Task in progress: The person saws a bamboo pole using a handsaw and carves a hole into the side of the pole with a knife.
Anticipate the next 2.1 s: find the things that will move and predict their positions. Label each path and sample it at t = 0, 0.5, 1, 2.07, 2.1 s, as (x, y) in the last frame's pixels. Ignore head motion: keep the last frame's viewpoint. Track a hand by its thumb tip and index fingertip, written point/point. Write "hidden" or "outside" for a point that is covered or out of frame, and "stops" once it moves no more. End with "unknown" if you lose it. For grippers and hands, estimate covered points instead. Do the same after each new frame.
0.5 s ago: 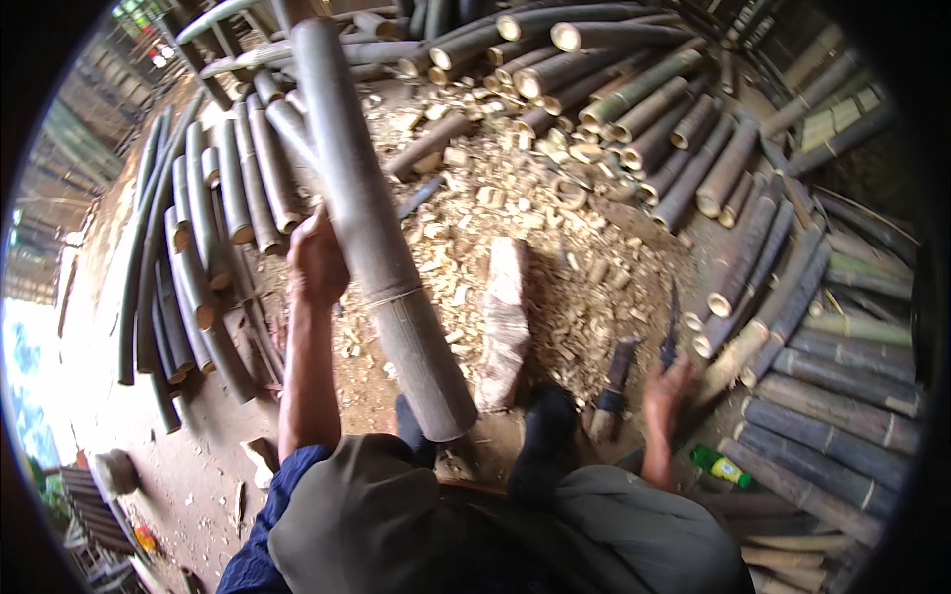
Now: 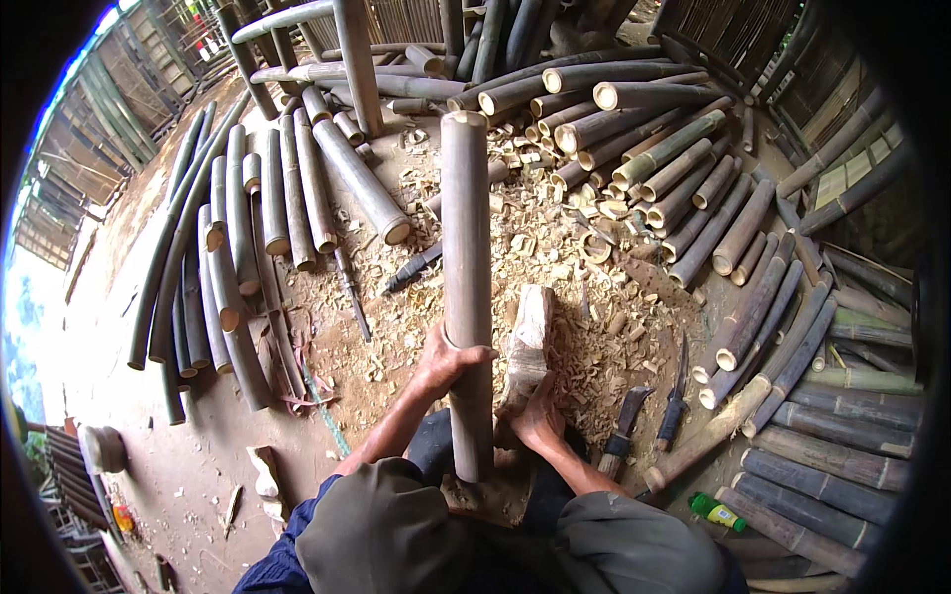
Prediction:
thick grey-brown bamboo pole: (468, 294) (484, 317) (529, 353) (525, 385) (525, 385)
pale wooden block: (526, 349) (526, 338) (512, 287) (535, 327) (535, 327)
left hand: (492, 354)/(476, 324) (501, 370)/(487, 338) (537, 405)/(530, 380) (323, 362)/(333, 355) (310, 354)/(319, 347)
right hand: (501, 412)/(556, 373) (502, 394)/(553, 365) (571, 311)/(570, 282) (592, 518)/(603, 500) (590, 521)/(601, 502)

